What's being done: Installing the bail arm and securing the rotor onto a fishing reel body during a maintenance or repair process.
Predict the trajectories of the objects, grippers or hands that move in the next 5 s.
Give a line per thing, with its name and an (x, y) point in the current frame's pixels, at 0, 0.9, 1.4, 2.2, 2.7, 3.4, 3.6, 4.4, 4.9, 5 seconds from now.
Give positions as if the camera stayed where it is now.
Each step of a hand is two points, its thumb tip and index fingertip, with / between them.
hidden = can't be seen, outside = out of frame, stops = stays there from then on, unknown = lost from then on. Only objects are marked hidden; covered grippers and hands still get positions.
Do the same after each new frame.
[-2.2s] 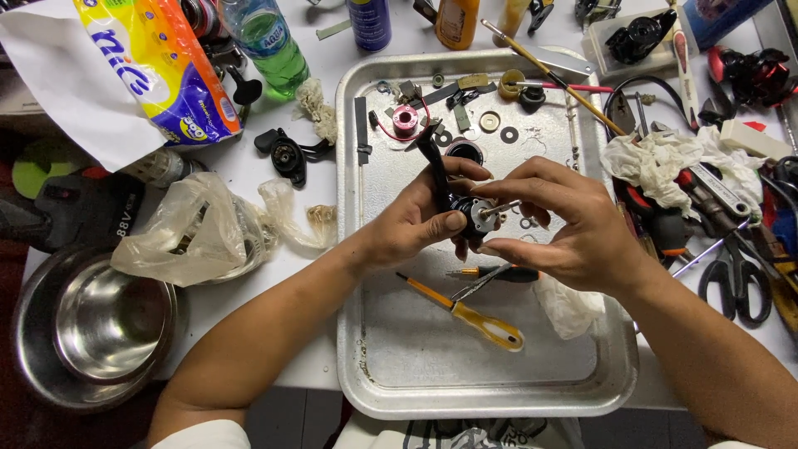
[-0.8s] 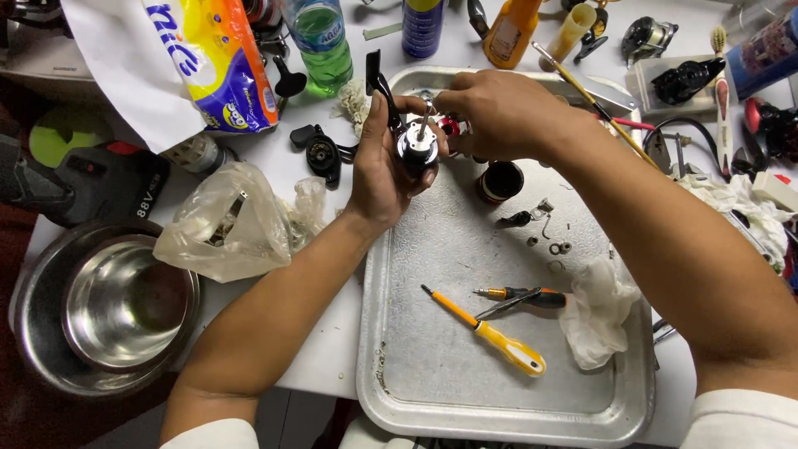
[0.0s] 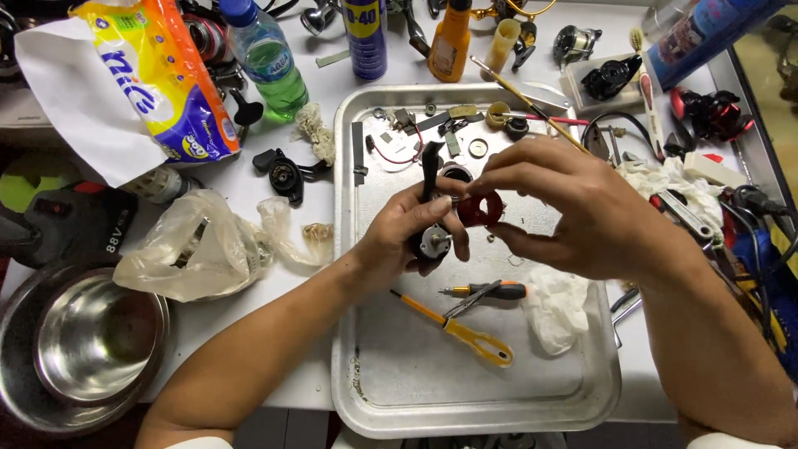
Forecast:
black fishing reel body: (430, 233) (427, 250) (423, 249) (421, 250) (426, 249) (427, 231) stops
red cylindrical reel cover: (480, 208) (469, 220) (466, 214) (466, 214) (470, 215) (493, 235) (488, 228) (477, 231) (463, 234) (460, 234)
left hand: (448, 202)/(464, 193) (442, 230)/(471, 215) (438, 218)/(469, 217) (440, 219)/(466, 220) (442, 217)/(472, 216) (436, 198)/(466, 202) (436, 202)/(466, 199) (434, 211)/(465, 197) (432, 219)/(462, 195) (432, 220)/(461, 194)
right hand: (491, 226)/(470, 187) (484, 252)/(473, 174) (486, 242)/(475, 178) (471, 247)/(462, 188) (476, 240)/(469, 189) (496, 268)/(502, 201) (492, 260)/(499, 196) (477, 260)/(479, 199) (469, 261)/(464, 204) (467, 263)/(462, 203)

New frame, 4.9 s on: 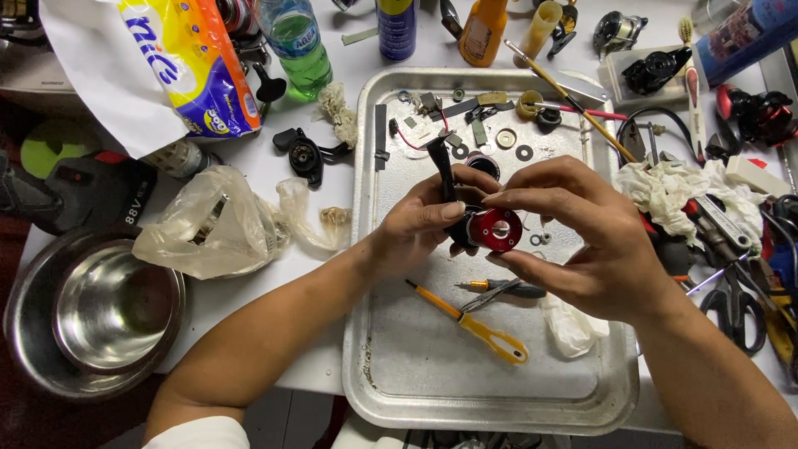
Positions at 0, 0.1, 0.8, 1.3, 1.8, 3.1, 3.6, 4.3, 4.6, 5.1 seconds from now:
left hand: (461, 211)/(492, 187) (461, 213)/(491, 187) (461, 220)/(491, 181) (463, 230)/(496, 177) (460, 234)/(494, 178) (471, 239)/(503, 188) (472, 236)/(506, 189) (474, 239)/(506, 188) (474, 235)/(505, 187) (476, 229)/(505, 185)
right hand: (497, 258)/(496, 198) (495, 260)/(494, 197) (497, 259)/(484, 200) (498, 253)/(486, 199) (496, 254)/(481, 202) (498, 260)/(481, 210) (503, 262)/(485, 214) stops

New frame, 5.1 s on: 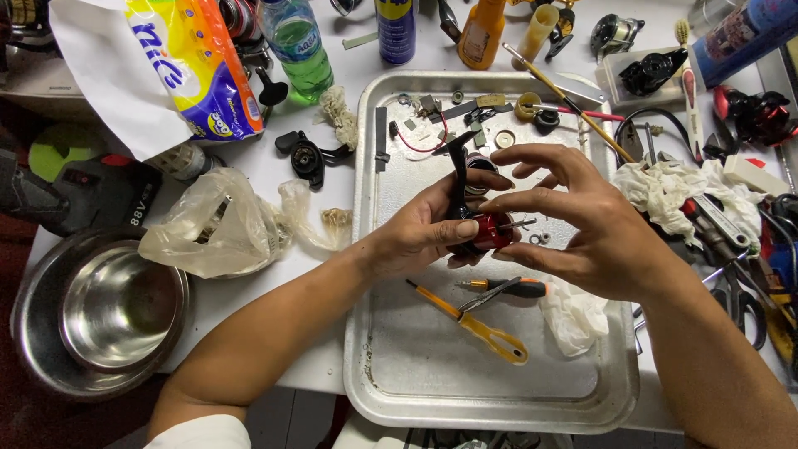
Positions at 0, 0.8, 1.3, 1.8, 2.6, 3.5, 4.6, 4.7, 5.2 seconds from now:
black fishing reel body: (460, 217) (466, 220) (468, 223) (460, 225) (463, 226) (461, 224) (446, 196) stops
red cylindrical reel cover: (493, 231) (498, 237) (500, 240) (485, 250) (487, 248) (485, 248) (477, 211) stops
yellow screwdriver: (474, 324) (474, 324) (474, 324) (474, 324) (474, 324) (474, 324) (495, 321) (536, 300) (647, 189)
left hand: (474, 228)/(503, 185) (481, 234)/(508, 188) (484, 239)/(511, 192) (463, 249)/(504, 196) (464, 251)/(506, 196) (465, 248)/(496, 192) (456, 217)/(476, 184) stops
right hand: (504, 255)/(487, 211) (499, 263)/(489, 219) (496, 261)/(491, 220) (513, 285)/(504, 205) (534, 282)/(539, 215) (484, 271)/(486, 220) (511, 345)/(523, 330) (561, 328)/(564, 305) (699, 192)/(723, 161)

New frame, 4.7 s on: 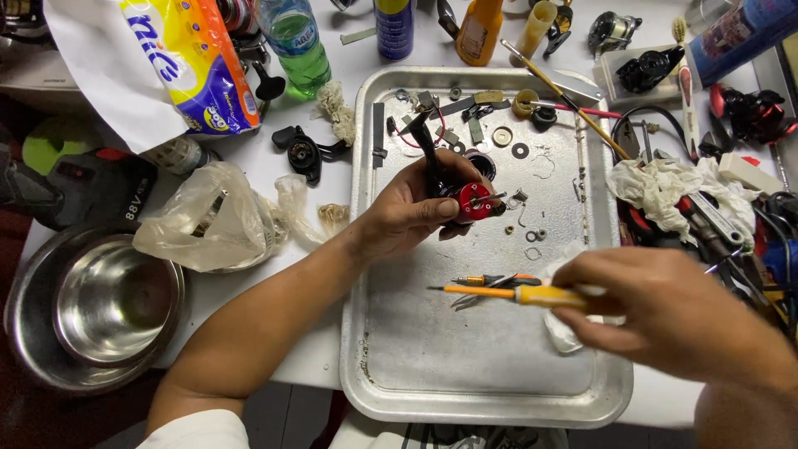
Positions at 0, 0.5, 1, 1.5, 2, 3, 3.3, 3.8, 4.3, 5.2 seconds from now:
black fishing reel body: (443, 187) (441, 186) (447, 196) (450, 198) (452, 199) (456, 204) (454, 203) (455, 204) stops
red cylindrical reel cover: (474, 202) (471, 202) (474, 216) (477, 218) (479, 223) (476, 231) (476, 230) (476, 231) (476, 235) (477, 237)
yellow screwdriver: (534, 296) (645, 184) (625, 189) (623, 197) (624, 199) (615, 193) (618, 197) (626, 193) (616, 199) (614, 204)
left hand: (453, 207)/(474, 178) (454, 209)/(470, 181) (458, 220)/(477, 194) (459, 223)/(478, 199) (462, 227)/(482, 204) (464, 229)/(485, 206) (464, 227)/(482, 207) (461, 228)/(485, 206) (464, 232)/(488, 207) (462, 237)/(490, 212)
right hand: (558, 323)/(561, 300) (696, 188)/(719, 158) (653, 201)/(695, 147) (651, 206)/(685, 158) (648, 205)/(683, 163) (660, 202)/(662, 169) (655, 206)/(653, 175) (683, 205)/(699, 156) (664, 206)/(684, 152) (662, 220)/(684, 160)

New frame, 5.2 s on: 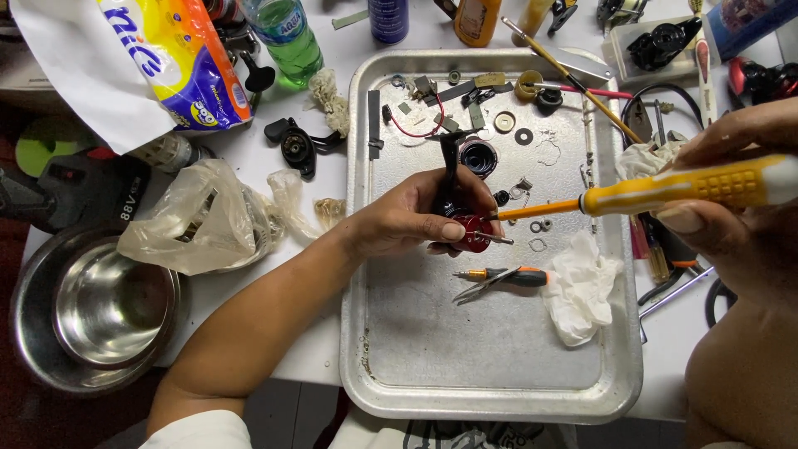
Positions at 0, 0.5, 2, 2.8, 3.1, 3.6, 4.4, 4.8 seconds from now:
black fishing reel body: (451, 205) (451, 202) (450, 205) (449, 202) (451, 202) (453, 204) (459, 213) (461, 219)
red cylindrical reel cover: (474, 233) (473, 230) (474, 212) (466, 207) (469, 209) (472, 214) (476, 236) (480, 245)
yellow screwdriver: (621, 197) (616, 212) (615, 168) (615, 160) (614, 161) (616, 169) (621, 203) (616, 217)
left hand: (457, 234)/(488, 205) (462, 229)/(486, 202) (463, 198)/(492, 166) (450, 197)/(485, 157) (450, 203)/(485, 157) (451, 210)/(487, 162) (454, 242)/(492, 181) (460, 251)/(495, 198)
right hand: (675, 212)/(701, 145) (703, 216)/(711, 179) (674, 154)/(687, 107) (684, 159)/(709, 95) (685, 162)/(721, 86) (682, 173)/(725, 90) (687, 227)/(726, 132) (688, 246)/(725, 153)

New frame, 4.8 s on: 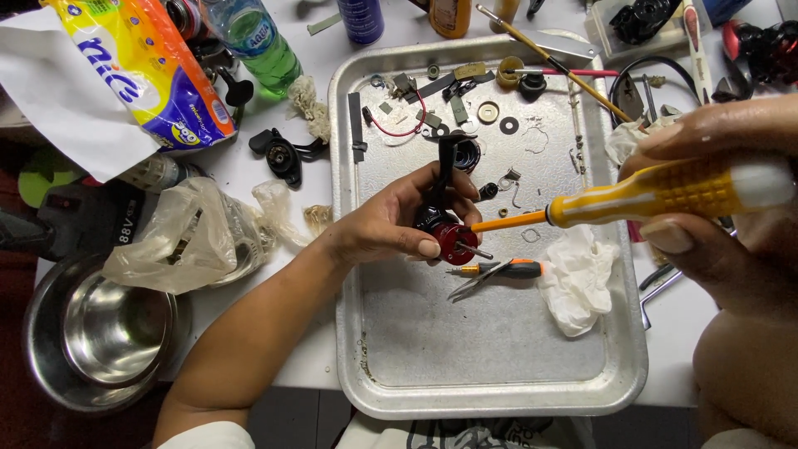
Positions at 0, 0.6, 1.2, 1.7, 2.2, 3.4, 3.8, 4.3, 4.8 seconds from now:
black fishing reel body: (435, 218) (434, 222) (433, 219) (424, 204) stops
red cylindrical reel cover: (456, 243) (454, 250) (457, 245) (453, 220) (461, 213) (456, 218) (451, 217) stops
yellow screwdriver: (589, 206) (588, 225) (618, 198) (527, 215) (529, 207) (526, 220) (515, 219) (513, 217) (506, 218)
left hand: (435, 252)/(470, 194) (438, 234)/(472, 204) (431, 237)/(470, 200) (426, 215)/(459, 171) (422, 211)/(457, 167) (425, 221)/(455, 168) (423, 226)/(455, 172) (420, 231)/(458, 172) (412, 229)/(455, 171)
right hand: (662, 231)/(694, 130) (657, 238)/(670, 164) (724, 196)/(721, 129) (480, 270)/(463, 185) (468, 248)/(463, 182) (465, 257)/(452, 192) (462, 254)/(447, 187) (458, 255)/(443, 187) (452, 252)/(438, 190)

